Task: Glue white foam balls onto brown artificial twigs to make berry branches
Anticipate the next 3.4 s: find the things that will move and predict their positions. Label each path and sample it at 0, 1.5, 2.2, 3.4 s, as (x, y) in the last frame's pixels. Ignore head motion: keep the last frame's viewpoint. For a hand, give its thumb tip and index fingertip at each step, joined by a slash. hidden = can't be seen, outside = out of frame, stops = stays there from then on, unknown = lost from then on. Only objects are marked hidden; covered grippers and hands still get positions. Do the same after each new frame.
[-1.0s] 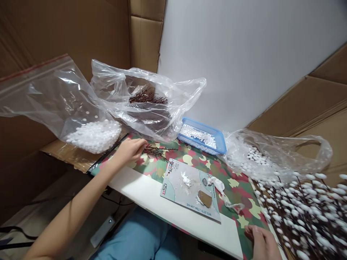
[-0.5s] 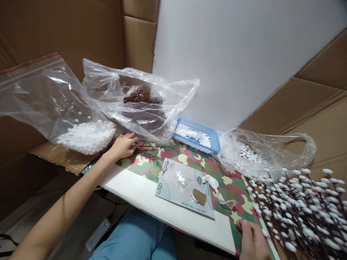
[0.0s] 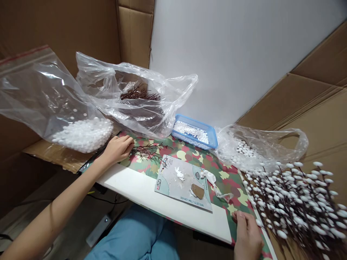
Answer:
brown artificial twig: hidden (130, 147) (116, 142) (145, 161)
brown artificial twig: hidden (160, 131) (150, 117) (169, 143)
left hand: (133, 144)/(132, 146) (131, 140)/(129, 146) (117, 137)/(116, 142) (141, 156)/(140, 162)
right hand: (239, 211)/(235, 214) (135, 161)/(138, 156) (154, 153)/(148, 157) (144, 175)/(143, 183)

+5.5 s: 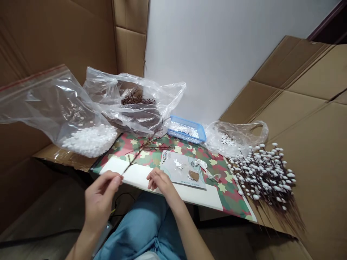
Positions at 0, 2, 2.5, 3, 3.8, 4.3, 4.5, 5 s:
brown artificial twig: (141, 150) (177, 159) (173, 150) (170, 148) (171, 150) (176, 155) stops
small brown cardboard piece: (194, 176) (194, 176) (194, 176) (194, 176) (197, 173) (183, 168) (181, 166) (182, 165)
left hand: (120, 176)/(121, 180) (172, 179)/(174, 188) (167, 170)/(169, 174) (166, 170)/(167, 172) (164, 170)/(166, 173) (166, 174)/(168, 177) stops
right hand: (149, 171)/(147, 180) (200, 172)/(200, 171) (201, 168)/(201, 170) (185, 167)/(180, 174) (203, 176)/(203, 175) (190, 171)/(189, 171) (187, 168)/(186, 168) (187, 167)/(185, 167)

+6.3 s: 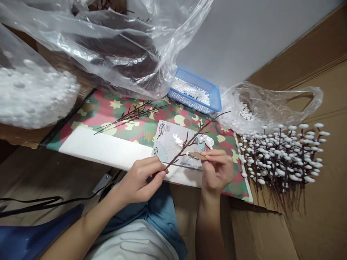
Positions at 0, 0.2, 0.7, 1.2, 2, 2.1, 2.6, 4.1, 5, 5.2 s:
brown artificial twig: (191, 141) (190, 141) (190, 141) (182, 134) (166, 126) (170, 124) (179, 134) stops
small brown cardboard piece: (197, 155) (198, 156) (200, 159) (196, 148) (185, 135) (191, 134) (201, 136) (202, 145) (187, 148) (187, 148)
left hand: (163, 171)/(167, 178) (162, 172)/(166, 179) (162, 175)/(166, 182) (155, 169)/(160, 175) (149, 152)/(155, 155) (150, 154)/(156, 157) (155, 166)/(162, 168) (154, 167)/(161, 169) (154, 170)/(161, 172) (154, 171)/(161, 172)
right hand: (205, 158)/(205, 160) (206, 159)/(207, 160) (206, 163)/(208, 165) (204, 151)/(200, 153) (194, 137)/(193, 139) (199, 136)/(200, 137) (208, 141)/(212, 139) (209, 149)/(213, 149) (194, 151)/(197, 151) (193, 152)/(196, 152)

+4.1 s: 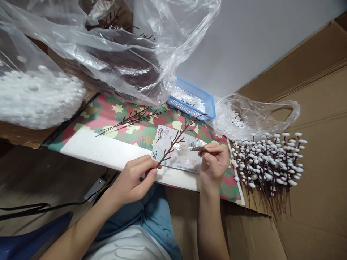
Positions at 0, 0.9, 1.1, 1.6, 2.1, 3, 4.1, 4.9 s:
brown artificial twig: (177, 139) (178, 140) (178, 141) (178, 142) (179, 148) (179, 148) (182, 150) (181, 151)
small brown cardboard piece: (198, 149) (185, 151) (185, 150) (207, 147) (199, 145) (198, 146) (206, 143) (204, 143)
left hand: (154, 168)/(160, 171) (154, 171)/(161, 173) (154, 172)/(161, 174) (154, 174)/(160, 175) (155, 176)/(160, 179) (155, 176)/(160, 181) (153, 181)/(159, 185) (153, 181)/(160, 186)
right hand: (204, 153)/(208, 152) (190, 154)/(194, 154) (190, 155)/(193, 155) (213, 152)/(217, 151) (206, 147)/(209, 146) (205, 148)/(209, 147) (208, 146)/(213, 146) (205, 146)/(210, 147)

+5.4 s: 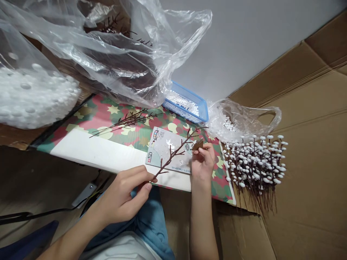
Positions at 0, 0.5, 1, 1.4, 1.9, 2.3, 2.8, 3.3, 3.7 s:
brown artificial twig: (176, 152) (176, 153) (176, 155) (177, 157) (177, 157) (178, 157) (178, 160) stops
small brown cardboard piece: (198, 145) (198, 146) (210, 147) stops
left hand: (148, 182)/(155, 186) (148, 183)/(155, 187) (148, 185)/(154, 190) (148, 186)/(154, 192) (149, 186)/(156, 191) (149, 185)/(156, 190) (148, 190)/(156, 194) (148, 192)/(157, 197) (146, 192)/(156, 196)
right hand: (199, 148)/(204, 149) (199, 149)/(203, 150) (212, 153)/(217, 152) stops

